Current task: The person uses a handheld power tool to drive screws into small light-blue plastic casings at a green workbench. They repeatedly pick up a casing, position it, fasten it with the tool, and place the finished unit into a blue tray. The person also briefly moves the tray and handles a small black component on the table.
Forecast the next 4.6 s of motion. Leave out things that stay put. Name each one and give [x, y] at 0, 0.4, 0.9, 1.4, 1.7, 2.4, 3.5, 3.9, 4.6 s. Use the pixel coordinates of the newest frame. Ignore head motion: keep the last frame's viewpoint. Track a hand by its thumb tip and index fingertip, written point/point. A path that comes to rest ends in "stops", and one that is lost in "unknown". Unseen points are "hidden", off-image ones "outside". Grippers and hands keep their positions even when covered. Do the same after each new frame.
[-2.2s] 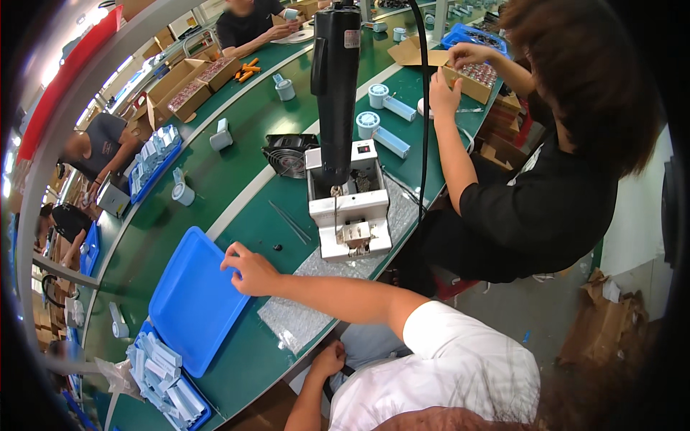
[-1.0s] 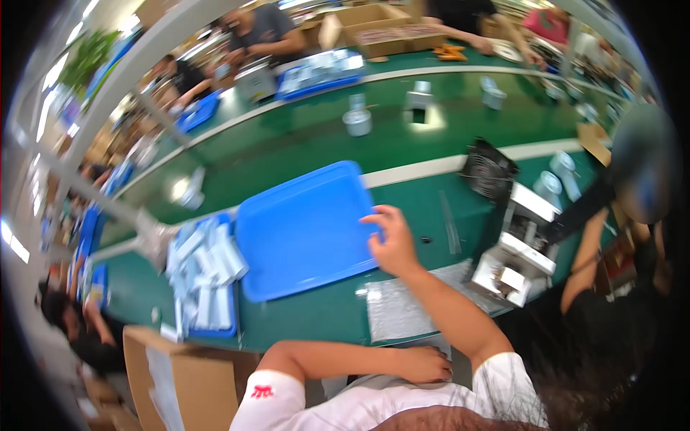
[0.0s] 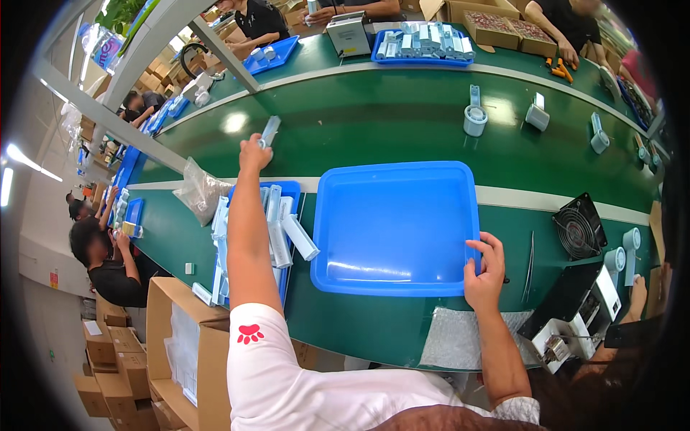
light-blue plastic casing: [266, 138] [420, 212] [505, 331] [498, 335] [493, 334] [511, 339] [507, 347] [506, 346] [508, 338]
black electric screwdriver: [636, 333] [636, 333] [636, 333] hidden hidden hidden [604, 359] [600, 359] [608, 399]
left hand: [272, 149]/[260, 135] [399, 232]/[405, 200] [485, 323]/[486, 318] [476, 321]/[482, 316] [474, 323]/[481, 319] [486, 331]/[494, 323] stops
right hand: [474, 263]/[471, 245] [468, 260]/[479, 236] [488, 342]/[503, 323] unknown

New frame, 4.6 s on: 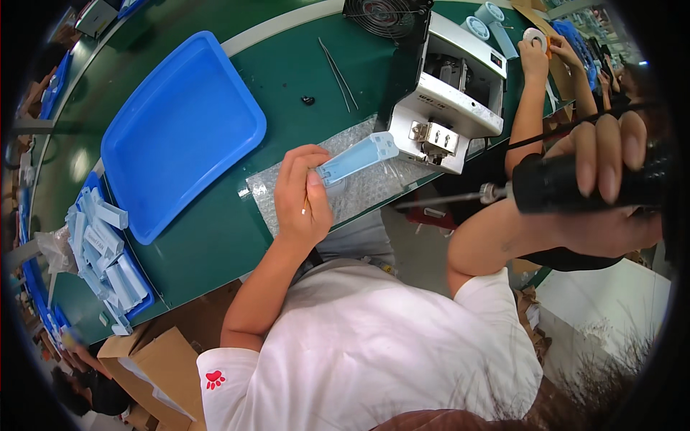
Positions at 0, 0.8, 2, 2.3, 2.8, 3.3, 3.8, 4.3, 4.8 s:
light-blue plastic casing: [347, 163] [358, 167] [361, 169] [363, 173] [361, 173] [358, 172] [362, 176] [228, 83] outside
black electric screwdriver: [593, 180] [550, 147] [590, 160] [579, 124] [556, 147] [542, 148] [538, 150] [557, 60] [564, 88]
left hand: [318, 172]/[328, 161] [328, 172]/[337, 163] [326, 175]/[335, 163] [327, 177]/[336, 165] [332, 176]/[340, 166] [331, 176]/[337, 166] [326, 175]/[336, 165] [211, 79]/[230, 78] outside
right hand: [665, 228]/[629, 134] [657, 230]/[596, 101] [660, 238]/[617, 108] [659, 175]/[580, 84] [652, 230]/[596, 97] [632, 228]/[557, 80] [609, 221]/[538, 91] [588, 70]/[590, 27] [517, 77]/[553, 54]

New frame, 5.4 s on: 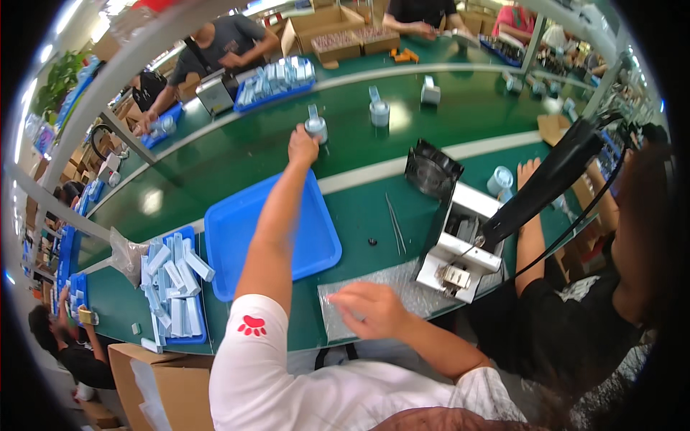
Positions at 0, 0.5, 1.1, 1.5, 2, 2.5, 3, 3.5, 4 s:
light-blue plastic casing: [315, 126] [306, 137] stops
left hand: [320, 139]/[303, 127] [308, 189]/[302, 176] [317, 241]/[307, 219] stops
right hand: [346, 309]/[336, 298] [299, 310]/[294, 306] [304, 313]/[299, 310] [303, 310]/[298, 308] stops

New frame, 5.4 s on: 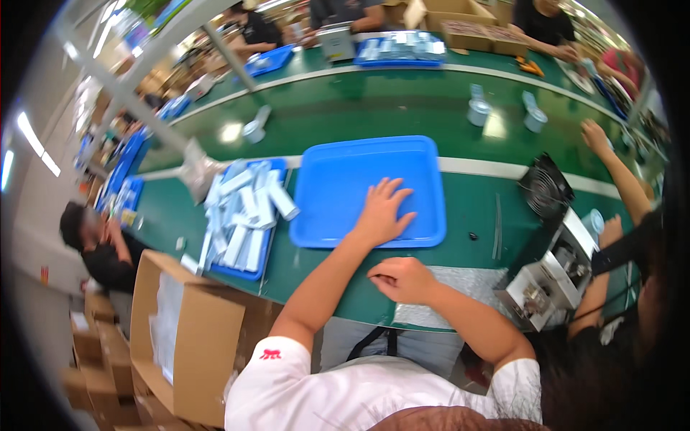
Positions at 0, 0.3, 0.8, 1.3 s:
left hand: [410, 216]/[408, 192] [414, 216]/[410, 192] [397, 186]/[393, 171] [271, 125]/[256, 119]

